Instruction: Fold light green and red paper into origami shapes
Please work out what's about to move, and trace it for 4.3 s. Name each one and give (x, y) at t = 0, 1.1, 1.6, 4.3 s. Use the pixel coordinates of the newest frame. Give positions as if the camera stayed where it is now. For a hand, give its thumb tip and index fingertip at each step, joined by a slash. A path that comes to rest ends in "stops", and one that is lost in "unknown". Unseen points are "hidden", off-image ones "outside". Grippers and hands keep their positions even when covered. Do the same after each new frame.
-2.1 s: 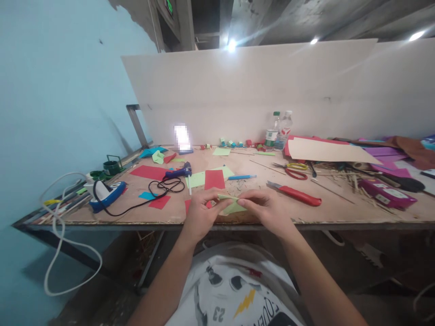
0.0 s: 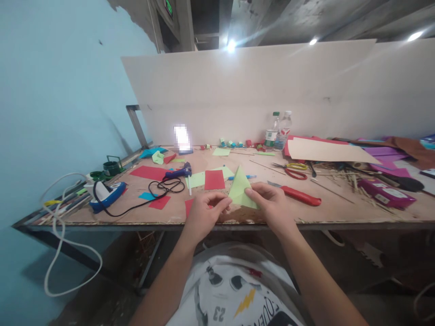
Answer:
light green creased paper square: (241, 191) (233, 189) (240, 187) (251, 205)
left hand: (232, 198)/(231, 207) (231, 195)/(224, 206) (232, 199)/(226, 209) (213, 141)/(211, 138)
right hand: (245, 189)/(244, 194) (235, 202)/(233, 181) (244, 189)/(238, 189) unknown

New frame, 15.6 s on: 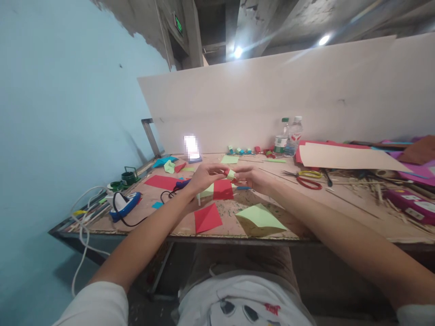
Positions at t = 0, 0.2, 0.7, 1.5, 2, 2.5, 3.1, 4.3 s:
light green creased paper square: (260, 217) (260, 217) (260, 217) (260, 217) (260, 217) (260, 217) (258, 228) (238, 217)
small green and red origami piece: (230, 174) (230, 173) (229, 173) hidden hidden (223, 151) stops
right hand: (231, 170)/(227, 169) (231, 169)/(227, 168) (230, 170)/(228, 169) (249, 169)/(249, 172) (252, 174)/(251, 178) (255, 169)/(254, 175) (264, 223)/(247, 205) (245, 207)/(233, 206)

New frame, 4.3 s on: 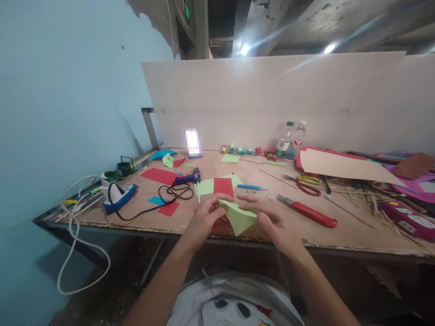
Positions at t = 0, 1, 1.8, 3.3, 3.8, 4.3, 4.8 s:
light green creased paper square: (239, 217) (238, 216) (230, 211) (245, 212) (244, 216) (241, 218) (244, 216)
left hand: (230, 206)/(233, 202) (234, 209)/(232, 208) (224, 191)/(225, 199) (241, 211)/(237, 207) (235, 204)/(232, 203) (242, 211)/(232, 199) (238, 206)/(235, 215)
right hand: (254, 210)/(238, 208) (248, 213)/(246, 222) (250, 213)/(250, 227) (251, 210)/(254, 219) (258, 217)/(247, 208) (242, 218)/(236, 214) (242, 219)/(250, 230)

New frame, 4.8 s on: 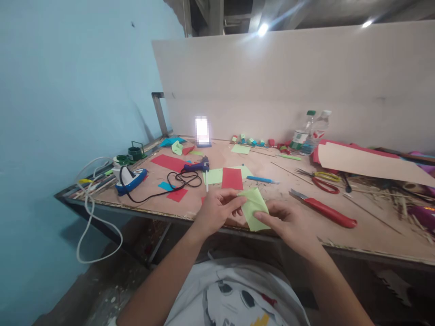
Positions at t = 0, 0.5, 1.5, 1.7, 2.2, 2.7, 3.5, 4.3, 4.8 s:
light green creased paper square: (254, 209) (257, 210) (249, 209) (246, 208) (253, 202) (248, 200) (261, 208) (263, 214) (253, 220)
left hand: (251, 197)/(246, 206) (248, 197)/(246, 211) (240, 191)/(241, 198) (240, 190)/(238, 199) (259, 205)/(252, 212) (255, 201)/(244, 215) (260, 226)/(250, 234) (261, 231)/(252, 239) (255, 204)/(250, 214)
right hand: (253, 211)/(261, 224) (252, 212)/(256, 226) (257, 209)/(258, 223) (255, 211)/(255, 223) (261, 208)/(262, 224) (255, 211)/(257, 227) (266, 202)/(274, 221) (268, 206)/(272, 223) (257, 213)/(259, 228)

